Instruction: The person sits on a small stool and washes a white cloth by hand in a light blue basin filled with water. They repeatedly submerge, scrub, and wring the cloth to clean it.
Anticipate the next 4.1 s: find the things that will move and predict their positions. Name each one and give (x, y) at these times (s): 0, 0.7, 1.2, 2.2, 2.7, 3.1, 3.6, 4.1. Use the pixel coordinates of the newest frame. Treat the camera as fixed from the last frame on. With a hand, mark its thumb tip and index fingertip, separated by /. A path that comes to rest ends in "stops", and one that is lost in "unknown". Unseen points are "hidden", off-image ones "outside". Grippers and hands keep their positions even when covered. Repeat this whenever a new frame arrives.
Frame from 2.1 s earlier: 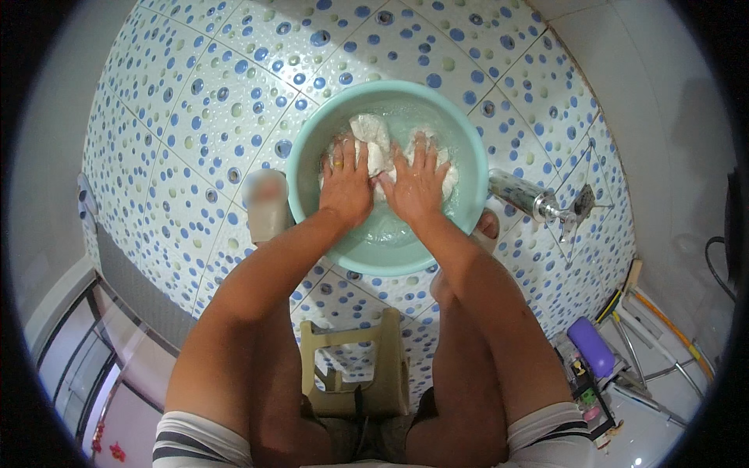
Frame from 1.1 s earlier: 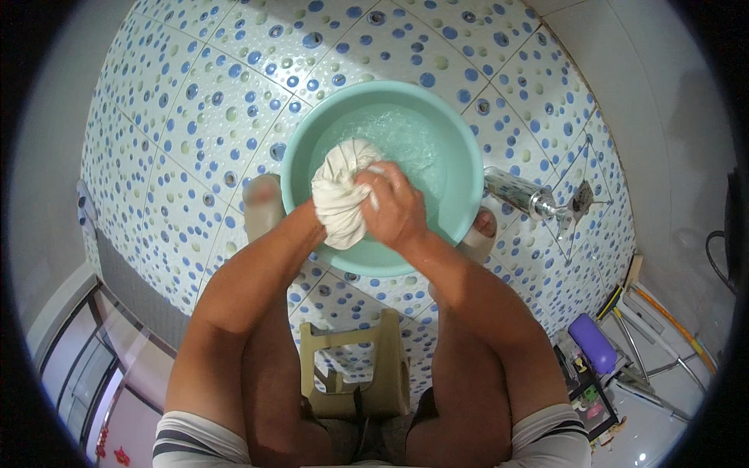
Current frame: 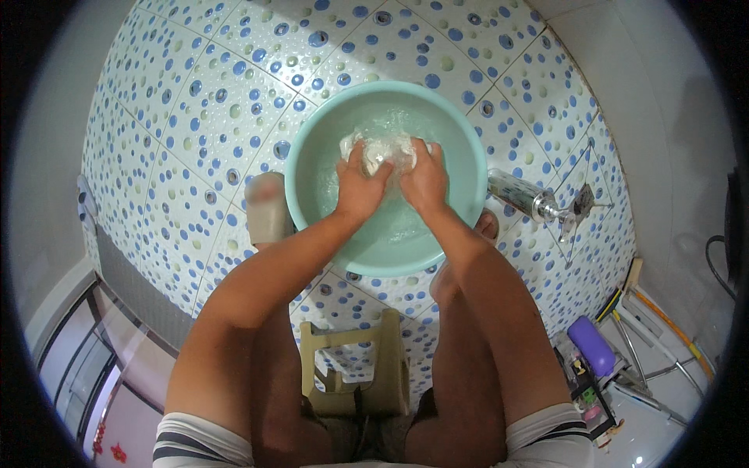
white cloth: (387, 153) (363, 184) (383, 151) (354, 197) (386, 155) (382, 156) (373, 169) (389, 190)
left hand: (384, 162)/(366, 144) (358, 158)/(370, 156) (366, 179)/(364, 137) (374, 167)/(372, 163) (359, 175)/(346, 139) (375, 180)/(374, 141) (380, 204)/(385, 165) (407, 249)/(421, 227)
right hand: (405, 161)/(410, 139) (372, 190)/(383, 176) (391, 171)/(403, 138) (369, 204)/(368, 182) (394, 177)/(414, 155) (388, 173)/(395, 146) (405, 205)/(400, 192) (385, 214)/(404, 164)

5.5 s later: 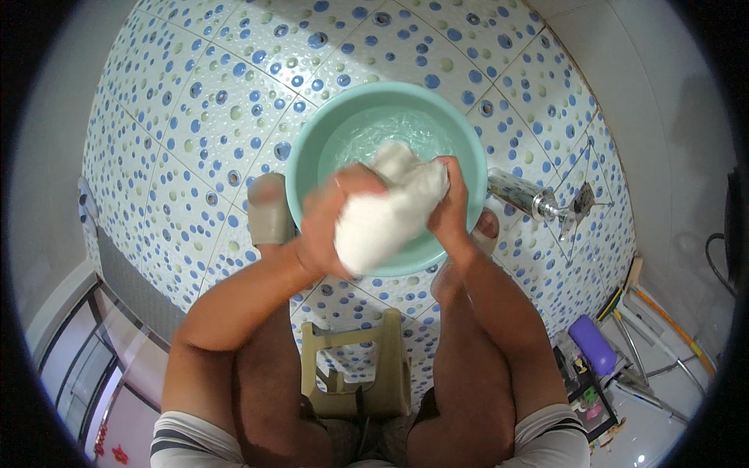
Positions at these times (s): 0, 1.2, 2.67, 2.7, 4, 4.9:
white cloth: (389, 208) (372, 182) (373, 181) (371, 186) (381, 143) (388, 167)
left hand: (389, 244)/(383, 193) (361, 138)/(394, 147) (368, 137)/(396, 154) (370, 137)/(397, 154) (379, 162)/(359, 132) (373, 173)/(352, 138)
right hand: (410, 185)/(425, 164) (376, 209)/(367, 185) (385, 212)/(377, 182) (381, 220)/(371, 190) (387, 177)/(394, 151) (402, 171)/(425, 142)

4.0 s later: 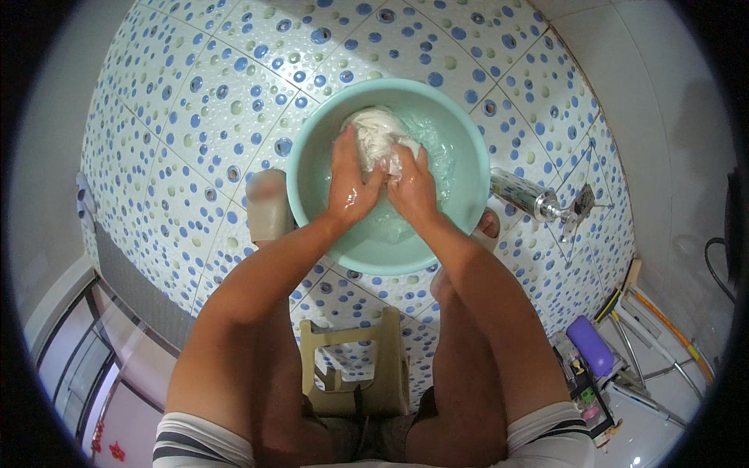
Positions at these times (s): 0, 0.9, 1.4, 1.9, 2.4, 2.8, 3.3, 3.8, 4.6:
white cloth: (380, 140) (388, 165) (381, 153) (368, 196) (392, 171) (378, 166) (366, 172) (383, 159) (366, 170)
left hand: (378, 160)/(358, 130) (372, 170)/(351, 135) (373, 161)/(354, 142) (359, 143)/(390, 159) (357, 207)/(345, 179) (388, 186)/(383, 145) (392, 180)/(387, 136) (370, 168)/(363, 150) (382, 173)/(383, 142)
right hand: (386, 175)/(394, 149) (401, 169)/(424, 140) (393, 165)/(400, 140) (343, 199)/(360, 185) (416, 159)/(431, 125) (403, 172)/(412, 135) (363, 199)/(377, 181) (419, 146)/(426, 136) (393, 179)/(391, 161)

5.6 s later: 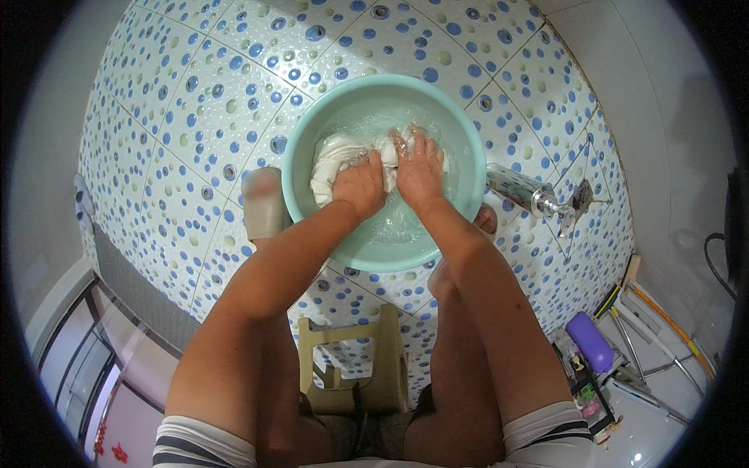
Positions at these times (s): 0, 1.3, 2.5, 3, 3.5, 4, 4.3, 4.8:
white cloth: (366, 163) (366, 157) (384, 193) (368, 155) (359, 166) (365, 158) (364, 155) (362, 167)
left hand: (379, 188)/(369, 157) (377, 186)/(367, 164) (363, 119)/(387, 132) (365, 158)/(370, 163) (382, 142)/(403, 159) (381, 167)/(381, 171) (383, 180)/(356, 175) (395, 158)/(399, 175)
right hand: (396, 160)/(395, 133) (401, 159)/(410, 134) (434, 200)/(405, 201) (390, 173)/(405, 144) (354, 215)/(364, 202) (402, 165)/(416, 144) (397, 164)/(404, 140) (343, 237)/(350, 227)

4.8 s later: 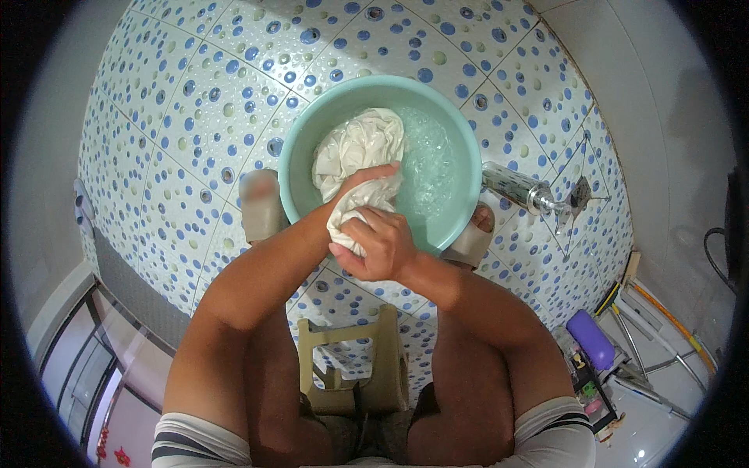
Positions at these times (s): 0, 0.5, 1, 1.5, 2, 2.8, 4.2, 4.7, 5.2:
white cloth: (359, 167) (357, 169) (380, 189) (379, 172) (372, 174) (378, 167) (387, 164) (384, 176) (364, 180)
left hand: (392, 158)/(397, 175) (401, 201)/(383, 196) (353, 175)/(368, 175) (353, 162)/(326, 146) (365, 136)/(367, 129) (370, 140)/(342, 121) (376, 160)/(363, 121) (375, 159)/(360, 129) (369, 124)/(394, 140)
right hand: (341, 237)/(347, 227) (388, 166)/(405, 154) (407, 202)/(379, 169) (412, 161)/(436, 137) (385, 166)/(385, 134) (397, 149)/(413, 132) (405, 161)/(420, 135) (393, 154)/(400, 124) (342, 212)/(344, 185)

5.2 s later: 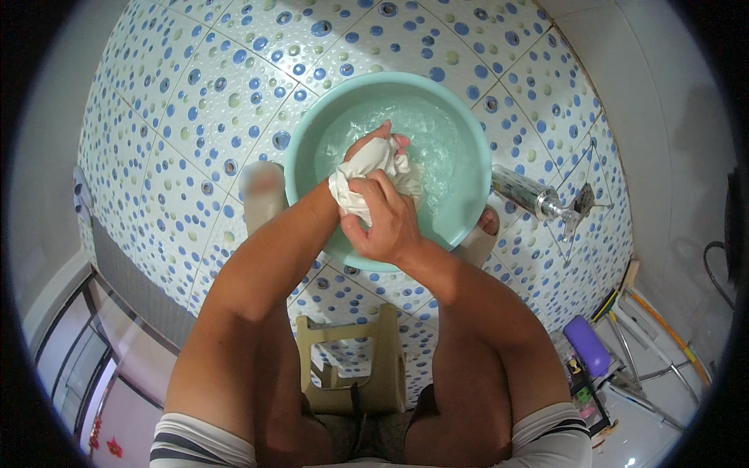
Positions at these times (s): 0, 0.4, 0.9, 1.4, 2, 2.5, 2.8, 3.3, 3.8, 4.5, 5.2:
white cloth: (373, 178) (397, 174) (392, 177) (393, 179) (379, 172) (390, 179) (384, 179) (384, 173) (394, 166) (390, 174) (403, 223)
left hand: (379, 121)/(404, 138) (384, 141)/(356, 138) (373, 193)/(375, 176) (393, 158)/(389, 129) (400, 139)/(417, 153) (391, 155)/(384, 127) (401, 143)/(394, 135) (383, 133)/(397, 152) (402, 164)/(401, 126) (376, 162)/(373, 149) (396, 203)/(384, 177)
right hand: (350, 209)/(354, 182) (426, 146)/(444, 134) (414, 159)/(432, 133) (412, 146)/(415, 122) (368, 178)/(382, 184) (411, 148)/(419, 126) (408, 145)/(417, 135) (402, 153)/(415, 149) (419, 160)/(428, 126) (425, 158)/(431, 143) (451, 207)/(441, 179)

